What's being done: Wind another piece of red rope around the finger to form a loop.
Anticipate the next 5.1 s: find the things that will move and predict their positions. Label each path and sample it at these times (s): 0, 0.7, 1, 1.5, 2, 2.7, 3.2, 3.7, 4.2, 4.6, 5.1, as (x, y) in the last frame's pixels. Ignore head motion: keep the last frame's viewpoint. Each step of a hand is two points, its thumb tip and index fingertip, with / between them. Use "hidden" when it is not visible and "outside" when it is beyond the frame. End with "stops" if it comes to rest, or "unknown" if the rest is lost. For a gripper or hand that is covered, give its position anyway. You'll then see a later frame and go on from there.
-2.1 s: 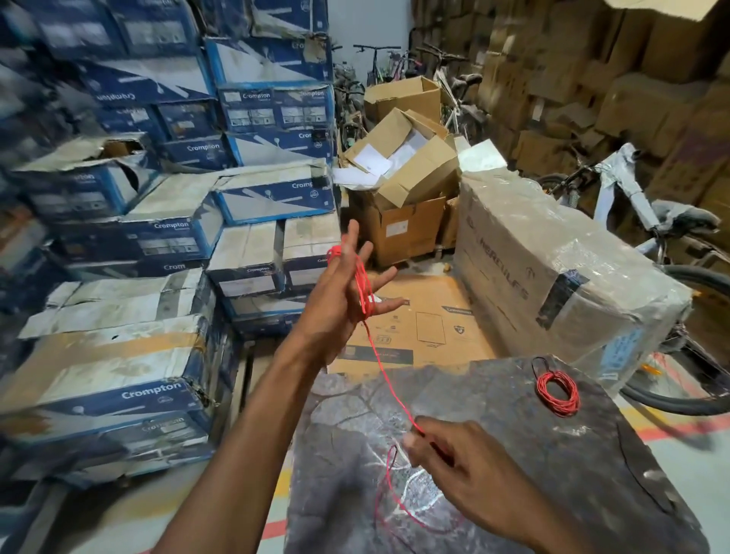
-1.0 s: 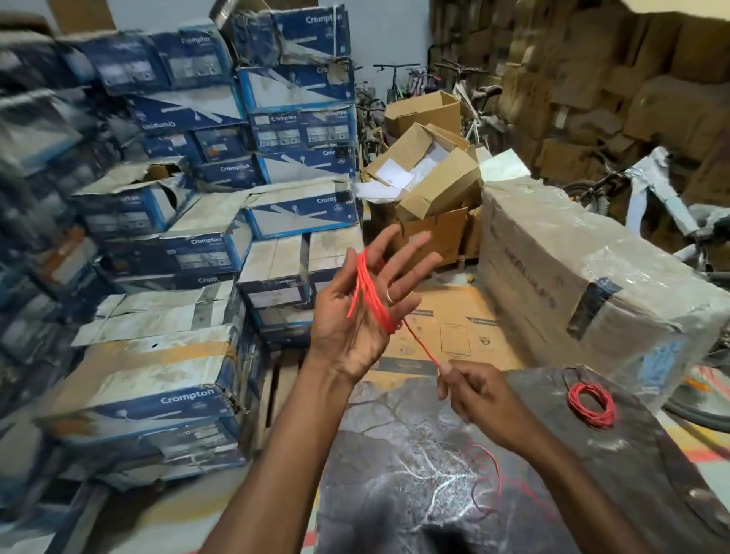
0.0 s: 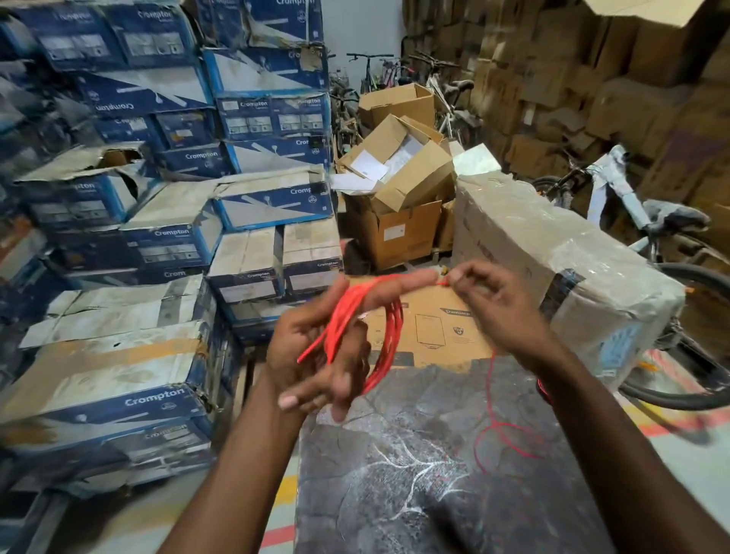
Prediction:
red rope: (365, 326) (373, 310) (400, 332) (398, 334) (366, 326) (405, 405) (362, 333) (410, 323) (433, 346) (438, 359) (464, 359)
left hand: (366, 277)/(444, 283) (411, 319)/(407, 283) (418, 336)/(433, 374) (380, 303)/(377, 335) (344, 284)/(352, 301) (423, 379)/(475, 399) (345, 290)/(398, 279) (435, 322)/(433, 288) (411, 317)/(411, 358) (406, 322)/(413, 360) (423, 318)/(436, 357)
right hand: (448, 274)/(442, 287) (437, 373)/(445, 393) (481, 310)/(478, 318) (440, 314)/(436, 338) (431, 394)/(434, 429) (489, 279)/(482, 293) (440, 380)/(427, 386) (446, 381)/(452, 378) (495, 332)/(485, 329) (483, 338)/(456, 359) (487, 345)/(471, 366)

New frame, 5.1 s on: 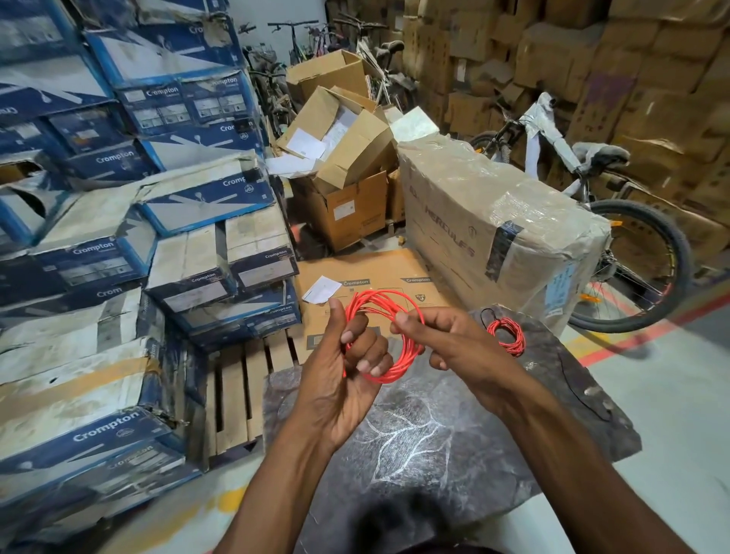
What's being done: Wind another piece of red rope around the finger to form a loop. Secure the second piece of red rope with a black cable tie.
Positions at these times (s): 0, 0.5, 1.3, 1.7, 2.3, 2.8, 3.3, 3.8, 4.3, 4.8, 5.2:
red rope: (382, 335) (398, 343) (475, 372) (490, 376) (512, 392) (517, 389) (514, 369) (502, 338) (469, 312) (465, 313) (467, 328)
black cable tie: (574, 391) (574, 391) (574, 391) (574, 391) (567, 377) (570, 379) (554, 359) (537, 341) (495, 319) (456, 290) (453, 298)
left hand: (337, 301)/(351, 339) (366, 323)/(380, 349) (446, 344)/(458, 363) (469, 355)/(475, 366) (494, 370)/(495, 382) (497, 369)/(500, 380) (493, 353)/(498, 364) (477, 325)/(484, 339) (442, 297)/(448, 314) (434, 294)/(441, 310) (437, 303)/(441, 306)
right hand: (400, 317)/(394, 339) (417, 323)/(410, 342) (481, 371)/(479, 374) (536, 359)/(531, 362) (569, 382)/(571, 382) (574, 384)/(577, 389) (561, 372)/(553, 368) (547, 357)/(542, 352) (495, 325)/(496, 313) (469, 318)/(471, 298) (464, 326)/(466, 306)

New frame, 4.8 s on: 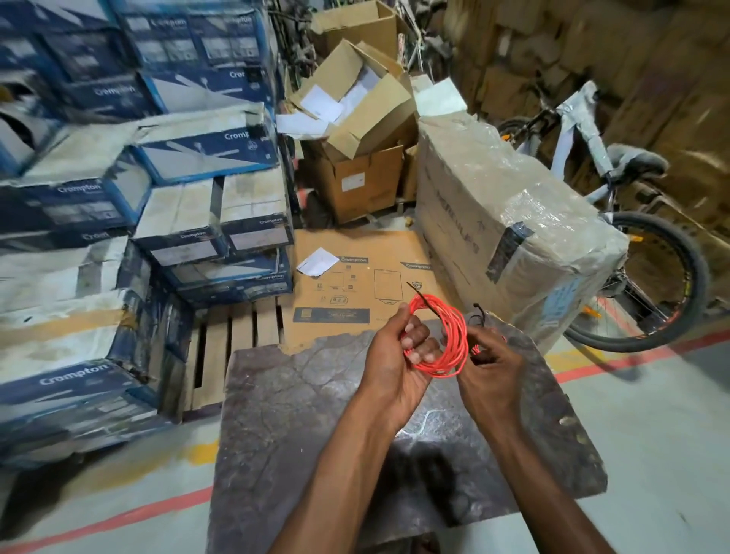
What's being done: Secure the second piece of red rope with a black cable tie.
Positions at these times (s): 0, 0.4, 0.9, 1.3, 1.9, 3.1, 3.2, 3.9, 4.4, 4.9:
red rope: (437, 336) (436, 352) (433, 349) (427, 348) (419, 342) (420, 365) (420, 368) (417, 363) (440, 405) (447, 402)
black cable tie: (431, 308) (423, 322) (424, 321) (410, 312) (411, 310) (412, 310) (412, 312) (401, 309) (464, 348) (483, 349)
left hand: (408, 307)/(410, 329) (409, 318)/(413, 323) (406, 312)/(416, 311) (402, 302)/(406, 314) (388, 307)/(394, 314) (415, 310)/(412, 324) (415, 313)/(411, 330) (404, 307)/(400, 337) (445, 345)/(444, 364) (465, 353)/(467, 361)
right hand: (443, 338)/(446, 321) (436, 347)/(438, 330) (436, 343)/(444, 323) (426, 337)/(429, 329) (431, 339)/(431, 327) (472, 313)/(480, 307) (467, 315)/(466, 302) (435, 366)/(423, 363) (481, 318)/(477, 317) (488, 327)/(473, 309)

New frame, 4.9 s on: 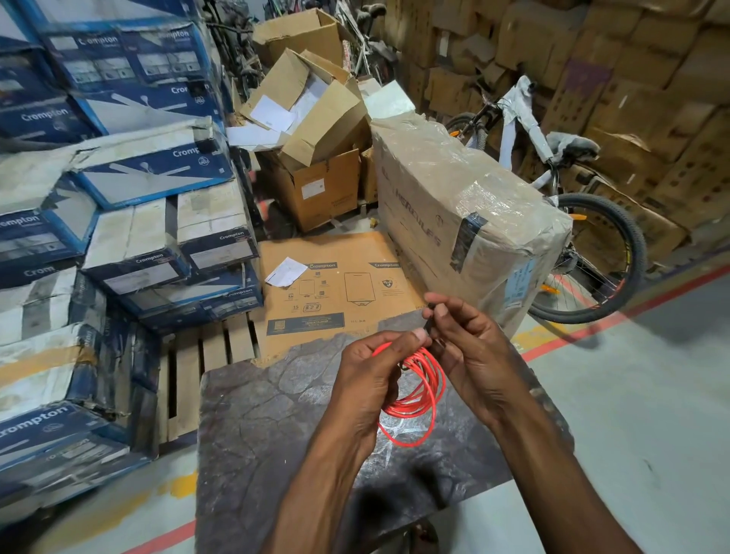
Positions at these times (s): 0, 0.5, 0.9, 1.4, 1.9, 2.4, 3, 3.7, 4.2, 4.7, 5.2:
red rope: (412, 388) (406, 385) (403, 384) (402, 376) (403, 374) (402, 375) (404, 379) (402, 380) (403, 386) (408, 372) (404, 374)
black cable tie: (427, 331) (423, 333) (420, 332) (415, 332) (418, 330) (416, 328) (418, 332) (418, 329) (426, 327) (435, 313) (425, 306)
left hand: (423, 340)/(427, 347) (417, 334)/(423, 342) (414, 331)/(420, 338) (414, 327)/(419, 336) (415, 325)/(421, 329) (415, 327)/(420, 332) (417, 330)/(422, 335) (415, 331)/(419, 337) (410, 322)/(416, 349) (404, 310)/(415, 327) (408, 310)/(412, 330)
right hand: (438, 312)/(425, 297) (436, 311)/(422, 303) (432, 307)/(418, 299) (425, 308)/(414, 300) (428, 306)/(415, 296) (426, 305)/(413, 296) (428, 310)/(414, 301) (431, 311)/(421, 316) (451, 288)/(444, 299) (467, 267)/(464, 280) (445, 264)/(444, 277)

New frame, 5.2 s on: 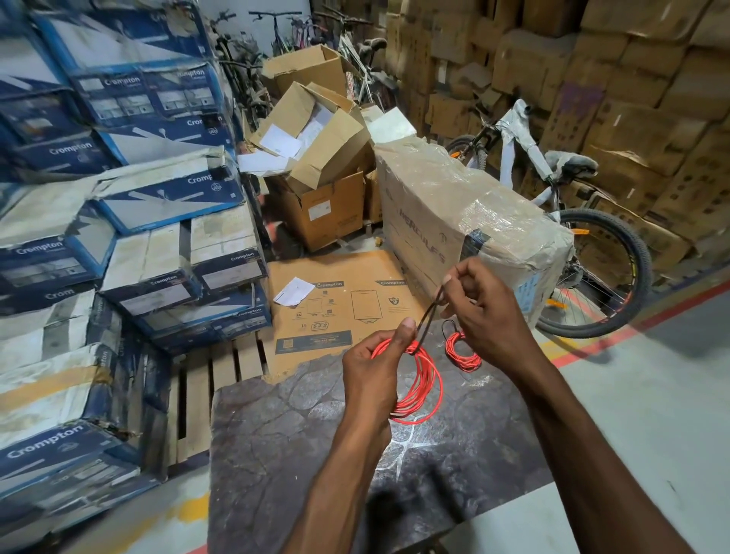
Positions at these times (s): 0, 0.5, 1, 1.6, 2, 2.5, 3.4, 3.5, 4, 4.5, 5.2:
red rope: (411, 382) (410, 383) (394, 389) (386, 380) (395, 388) (397, 391) (408, 380) (405, 381) (406, 347) (388, 335) (385, 343)
black cable tie: (429, 316) (432, 315) (396, 358) (392, 342) (396, 330) (398, 319) (411, 296) (411, 296) (379, 288) (355, 278) (347, 298)
left hand: (413, 320)/(417, 339) (416, 331)/(417, 346) (395, 330)/(396, 352) (379, 325)/(378, 349) (383, 328)/(381, 362) (384, 326)/(404, 346) (405, 344)/(404, 345) (402, 343)/(404, 345) (383, 311)/(393, 312) (364, 304)/(378, 298) (359, 323)/(370, 312)
right hand: (447, 277)/(446, 289) (456, 263)/(453, 275) (440, 247)/(433, 255) (404, 361)/(391, 338) (405, 298)/(404, 304) (405, 280)/(405, 284) (424, 247)/(424, 254) (427, 243)/(429, 251) (439, 254)/(431, 258) (413, 310)/(405, 293) (401, 321)/(402, 306)

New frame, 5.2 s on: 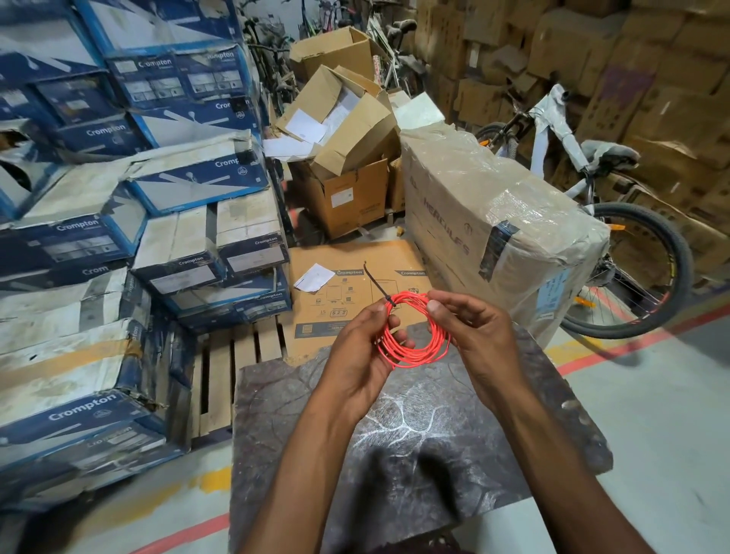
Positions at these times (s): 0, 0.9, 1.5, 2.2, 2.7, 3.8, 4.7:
red rope: (413, 330) (363, 366) (394, 365) (446, 352) (449, 352) (452, 357) (452, 357)
black cable tie: (375, 283) (345, 322) (366, 320) (419, 328) (424, 327) stops
left hand: (388, 309)/(398, 299) (349, 330)/(359, 338) (381, 364)/(389, 346) (437, 350)/(435, 338) (439, 354)/(436, 341) (446, 366)/(431, 345) (453, 366)/(433, 346)
right hand: (431, 308)/(432, 293) (382, 360)/(382, 329) (419, 358)/(412, 332) (460, 348)/(451, 335) (456, 345)/(447, 341) (472, 357)/(469, 338) (475, 362)/(473, 342)

